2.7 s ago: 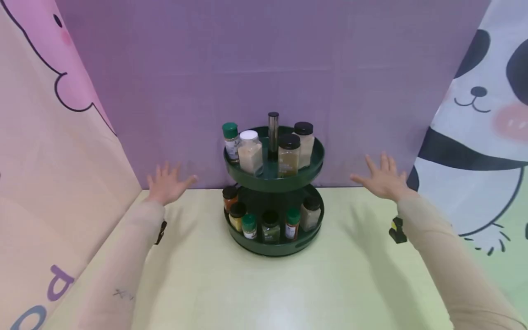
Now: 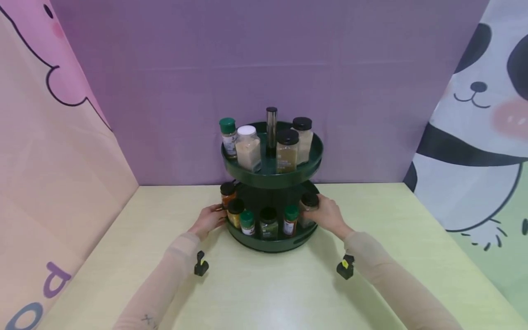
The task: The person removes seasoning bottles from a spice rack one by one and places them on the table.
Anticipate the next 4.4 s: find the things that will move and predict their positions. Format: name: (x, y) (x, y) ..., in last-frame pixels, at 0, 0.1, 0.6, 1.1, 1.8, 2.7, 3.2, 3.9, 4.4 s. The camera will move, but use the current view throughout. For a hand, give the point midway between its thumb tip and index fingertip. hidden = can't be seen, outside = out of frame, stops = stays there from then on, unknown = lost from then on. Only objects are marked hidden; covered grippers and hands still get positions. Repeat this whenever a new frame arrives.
black-lidded jar of gray seasoning: (309, 209) (308, 209) (309, 206) (312, 198) (326, 193) (353, 194) (368, 197) (381, 200) (387, 204)
right hand: (307, 208) (308, 208) (309, 204) (313, 195) (326, 191) (352, 191) (368, 192) (380, 198) (387, 201)

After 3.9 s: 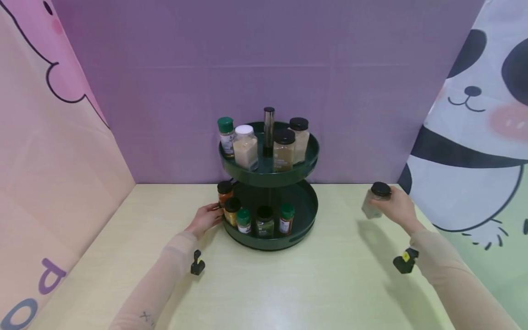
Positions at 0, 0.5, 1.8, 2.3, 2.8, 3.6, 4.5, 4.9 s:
black-lidded jar of gray seasoning: (376, 200) (382, 204) (389, 213) (389, 216) stops
right hand: (375, 198) (382, 201) (389, 210) (390, 214) stops

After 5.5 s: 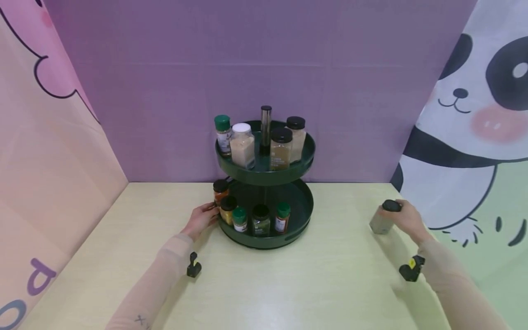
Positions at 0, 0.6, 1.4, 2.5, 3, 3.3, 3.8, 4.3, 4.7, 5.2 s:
right hand: (389, 204) (388, 187) (363, 185) (333, 196) (322, 201) (317, 203) (307, 206) (298, 211) (293, 213) (285, 218)

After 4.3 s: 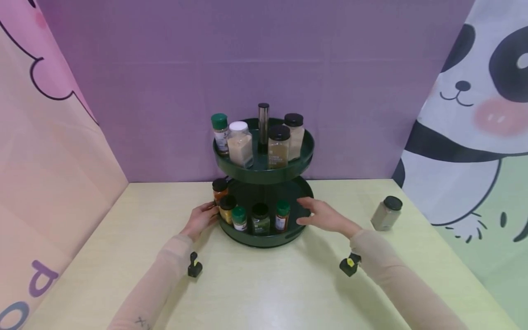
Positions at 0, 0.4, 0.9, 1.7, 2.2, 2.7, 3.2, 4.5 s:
green-capped bottle of red seasoning: (282, 215) (282, 215) (282, 215) (282, 215) (282, 215) (282, 214) (282, 214) (294, 204)
right hand: (298, 209) (293, 212) (285, 217) (280, 215) (280, 214) (280, 215) (280, 213) (292, 204)

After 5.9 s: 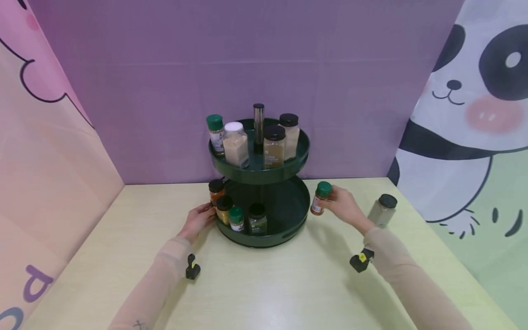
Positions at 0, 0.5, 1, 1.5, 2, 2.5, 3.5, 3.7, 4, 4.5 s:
green-capped bottle of red seasoning: (321, 198) (329, 201) (341, 201) (350, 203) (357, 207) (361, 209) stops
right hand: (319, 199) (328, 200) (338, 199) (348, 201) (355, 204) (359, 207) stops

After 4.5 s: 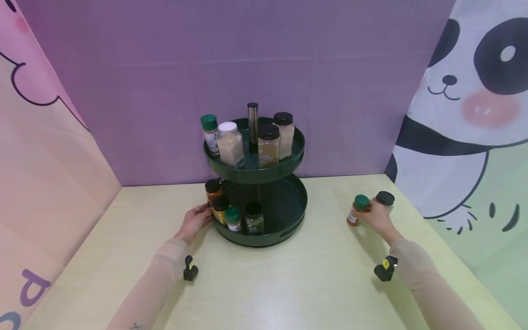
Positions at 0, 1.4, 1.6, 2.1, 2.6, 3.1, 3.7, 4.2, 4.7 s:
right hand: (356, 208) (358, 190) (357, 186) (356, 180) (341, 178) (317, 182) (293, 191) (279, 200) (267, 208)

